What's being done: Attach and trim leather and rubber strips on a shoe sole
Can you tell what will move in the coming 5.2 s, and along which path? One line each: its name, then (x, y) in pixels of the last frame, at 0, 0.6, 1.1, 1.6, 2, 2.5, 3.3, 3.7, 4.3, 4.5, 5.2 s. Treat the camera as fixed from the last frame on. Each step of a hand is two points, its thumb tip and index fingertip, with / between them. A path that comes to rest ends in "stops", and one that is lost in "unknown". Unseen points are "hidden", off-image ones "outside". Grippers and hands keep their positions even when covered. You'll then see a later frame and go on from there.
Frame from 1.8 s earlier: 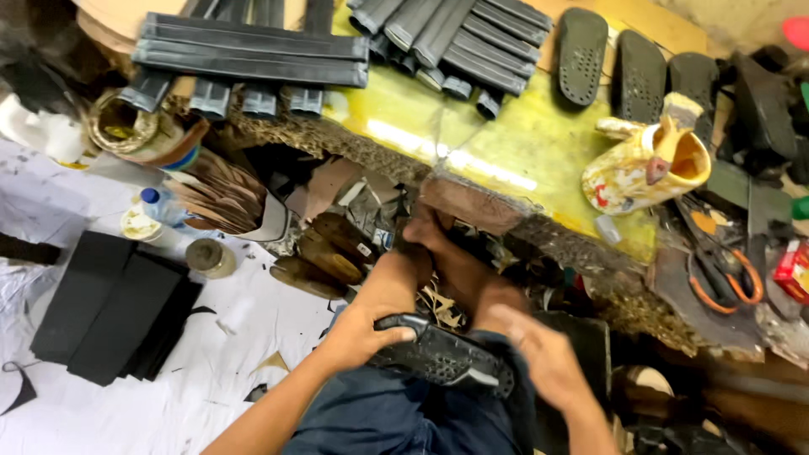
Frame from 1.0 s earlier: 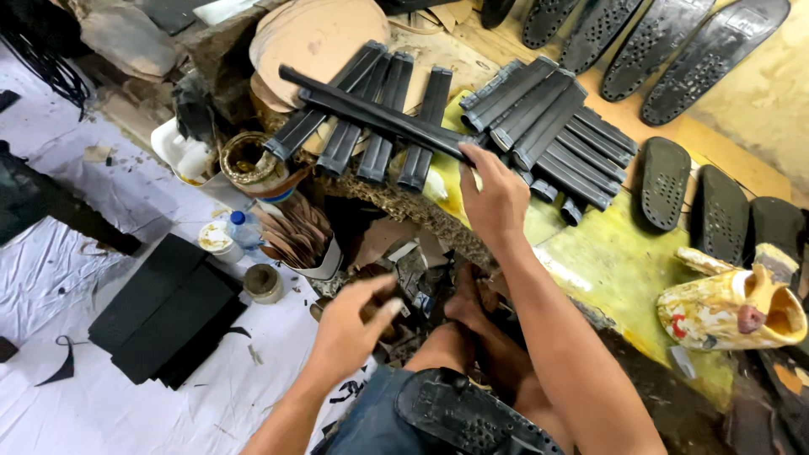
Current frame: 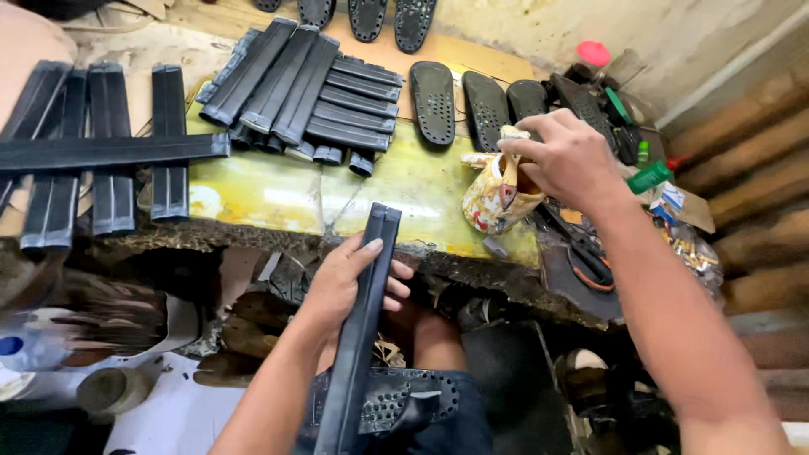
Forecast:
long black leather strap: (358, 331) (410, 316) (399, 332) (396, 346) (386, 346) (379, 349) (312, 256) (344, 242) (336, 245) (335, 250) (377, 311)
wooden-handled glue brush: (511, 164) (567, 161) (603, 166) (489, 255) (519, 261) (509, 262) (531, 325) (483, 361) (462, 362) (460, 333) (523, 171)
left hand: (378, 243)/(389, 239) (435, 238)/(445, 230) (427, 253)/(429, 233) (432, 270)/(438, 244) (419, 274)/(424, 245) (400, 275)/(410, 248) (365, 294)/(348, 275) (391, 302)/(361, 273) (377, 311)/(347, 281) (375, 313)/(345, 283) (412, 367)/(407, 351)
right hand: (521, 160)/(511, 147) (533, 185)/(540, 165) (579, 177)/(582, 161) (455, 256)/(462, 243) (491, 273)/(498, 259) (486, 279)/(492, 266) (496, 337)/(532, 314) (460, 364)/(451, 343) (442, 361)/(430, 350) (454, 330)/(448, 333) (546, 172)/(540, 137)

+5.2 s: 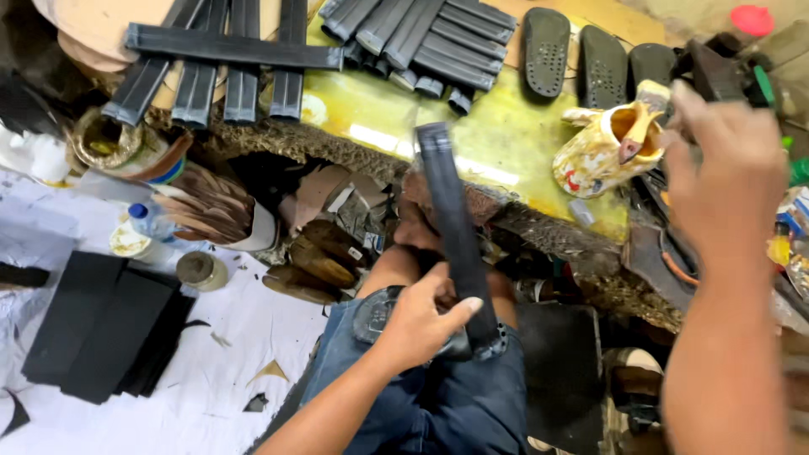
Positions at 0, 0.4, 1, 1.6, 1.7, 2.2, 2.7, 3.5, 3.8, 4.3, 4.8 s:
black perforated sandal sole on a wooden last: (423, 326) (423, 326) (441, 311) (462, 293) (462, 298) (499, 316) (493, 301) (511, 296) stops
long black leather strap: (456, 238) (598, 311) (523, 290) (564, 391) (535, 388) (536, 442) (526, 416) (533, 415) (527, 416) (523, 416) (512, 355)
left hand: (475, 300)/(471, 287) (387, 270)/(386, 251) (406, 330)/(406, 291) (417, 328)/(417, 301) (418, 333)/(428, 309) (457, 349)/(477, 340) (456, 333)/(466, 335) (476, 331)/(498, 334) (475, 337)/(498, 339) (473, 334)/(496, 333) (444, 326)/(496, 317)
right hand: (670, 137)/(677, 94) (573, 302)/(563, 286) (509, 299)/(515, 320) (551, 372)/(563, 345) (532, 362)/(531, 360) (542, 391)/(535, 401) (518, 376)/(513, 378) (505, 376)/(507, 385) (500, 375)/(504, 384) (501, 371)/(504, 379) (487, 373)/(501, 313)

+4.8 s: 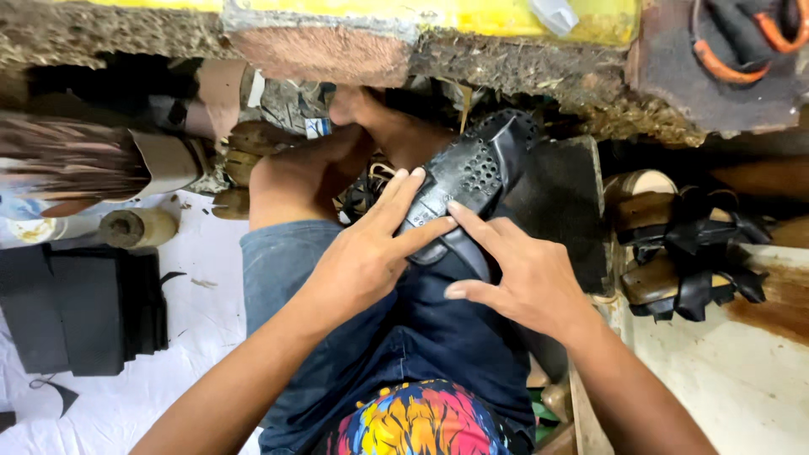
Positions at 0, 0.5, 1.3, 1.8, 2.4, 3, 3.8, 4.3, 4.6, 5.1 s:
black perforated sandal sole on a wooden last: (465, 179) (427, 185) (380, 202) (392, 225) (366, 234) (379, 207) (381, 259) (376, 263) (382, 270) (372, 256)
long black leather strap: (478, 259) (489, 242) (406, 236) (399, 237) (377, 235) (404, 214) (404, 202) (402, 211) (410, 217) (402, 200)
orange-handled scissors: (746, 32) (746, 32) (746, 32) (746, 32) (746, 32) (746, 32) (746, 32) (746, 32) (746, 32) (729, 6)
left hand: (386, 246)/(446, 219) (389, 220)/(401, 166) (313, 245)/(322, 239) (330, 253)/(340, 250) (282, 256)/(315, 272) (374, 246)/(388, 179) (396, 251)/(408, 221) (397, 250)/(410, 201) (397, 256)/(411, 216) (375, 241)/(404, 208)
right hand: (449, 292)/(457, 205) (484, 272)/(472, 191) (478, 249)/(482, 247) (468, 243)/(472, 238) (421, 245)/(427, 257) (429, 201)/(425, 218) (429, 188)/(423, 190) (435, 194)/(434, 199) (468, 171)/(440, 172) (717, 24)/outside

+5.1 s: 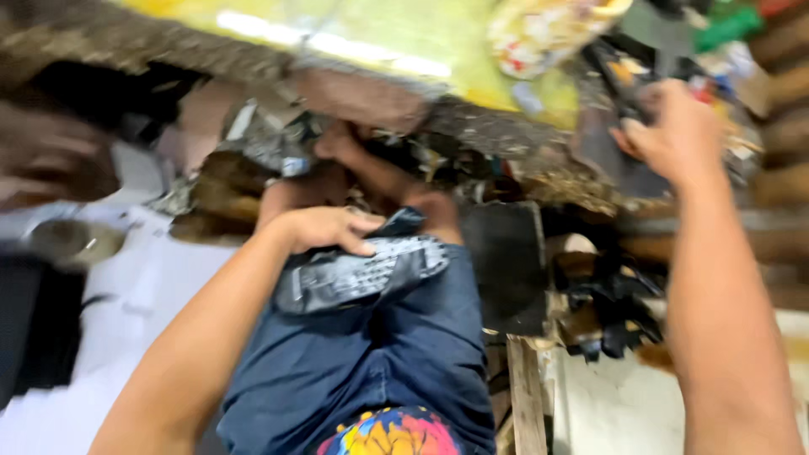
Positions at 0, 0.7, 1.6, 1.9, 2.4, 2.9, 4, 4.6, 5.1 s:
long black leather strap: (397, 224) (405, 227) (400, 226) (400, 226) (404, 220) (410, 216) (391, 223) (399, 229) (410, 254)
wooden-handled glue brush: hidden outside outside outside (500, 124) (418, 251) outside outside outside
orange-handled scissors: (632, 116) (479, 236) (638, 116) (637, 109) stops
left hand: (372, 256)/(395, 233) (392, 273)/(404, 240) (377, 255)/(402, 237) (379, 254)/(401, 238) (393, 259)/(403, 229) (399, 256)/(410, 229) (382, 256)/(394, 225) (396, 264)/(410, 227) (390, 266)/(411, 237)
right hand: (625, 127)/(647, 98) (460, 268)/(480, 219) (654, 107)/(668, 89) outside (661, 40)/(654, 28) (408, 271)/(403, 243) outside (428, 217)/(425, 215) (436, 260)/(439, 263)

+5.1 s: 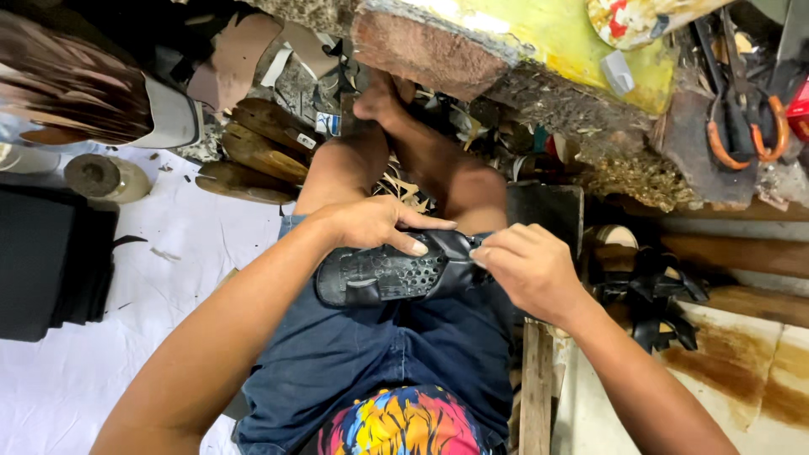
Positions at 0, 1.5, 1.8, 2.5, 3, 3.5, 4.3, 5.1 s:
black perforated sandal sole on a wooden last: (404, 270) (412, 268) (389, 262) (407, 224) (419, 221) (416, 222) (414, 222) (409, 221)
long black leather strap: (449, 244) (456, 254) (422, 246) (441, 215) (440, 207) (445, 211) (443, 213) (453, 210)
orange-handled scissors: (740, 107) (740, 107) (740, 107) (751, 126) (501, 323) (498, 317) (487, 310) (517, 327)
left hand: (426, 255)/(450, 225) (403, 248)/(402, 199) (323, 253)/(325, 234) (365, 198)/(359, 187) (435, 212)/(410, 167) (441, 237)/(429, 185) (438, 242)/(426, 190) (374, 212)/(363, 171)
right hand: (478, 255)/(479, 258) (455, 282)/(474, 219) (452, 288)/(474, 217) (723, 131)/(729, 150) (520, 315)/(463, 332) (523, 297)/(460, 339) (506, 295)/(458, 327) (502, 334)/(488, 323)

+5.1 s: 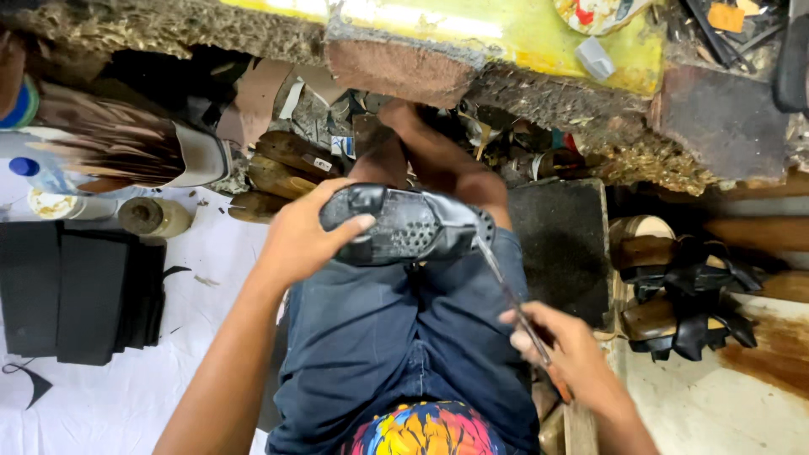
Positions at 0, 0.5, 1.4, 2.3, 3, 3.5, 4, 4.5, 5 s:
black perforated sandal sole on a wooden last: (407, 227) (436, 228) (456, 228) (454, 232) (457, 236) (467, 250) (489, 240) (504, 250) (516, 254)
long black leather strap: (450, 212) (482, 210) (504, 206) (499, 212) (491, 213) (499, 224) (520, 215) (532, 224) (545, 229)
orange-handled scissors: (528, 326) (537, 284) (530, 262) (530, 263) (460, 308) (462, 320) (523, 310) (527, 325) (533, 328)
left hand: (371, 222)/(359, 184) (406, 212)/(388, 186) (425, 215)/(403, 194) (425, 217)/(403, 196) (400, 214)/(397, 208) (406, 244)/(405, 229) (448, 250)/(446, 201) (472, 275)/(465, 219) (486, 288)/(480, 228)
right hand: (515, 334)/(503, 324) (519, 318)/(555, 285) (513, 288)/(546, 256) (512, 283)/(551, 267) (489, 286)/(426, 330) (488, 305)/(437, 345) (502, 338)/(538, 322) (502, 350)/(542, 351) (507, 353)/(544, 344)

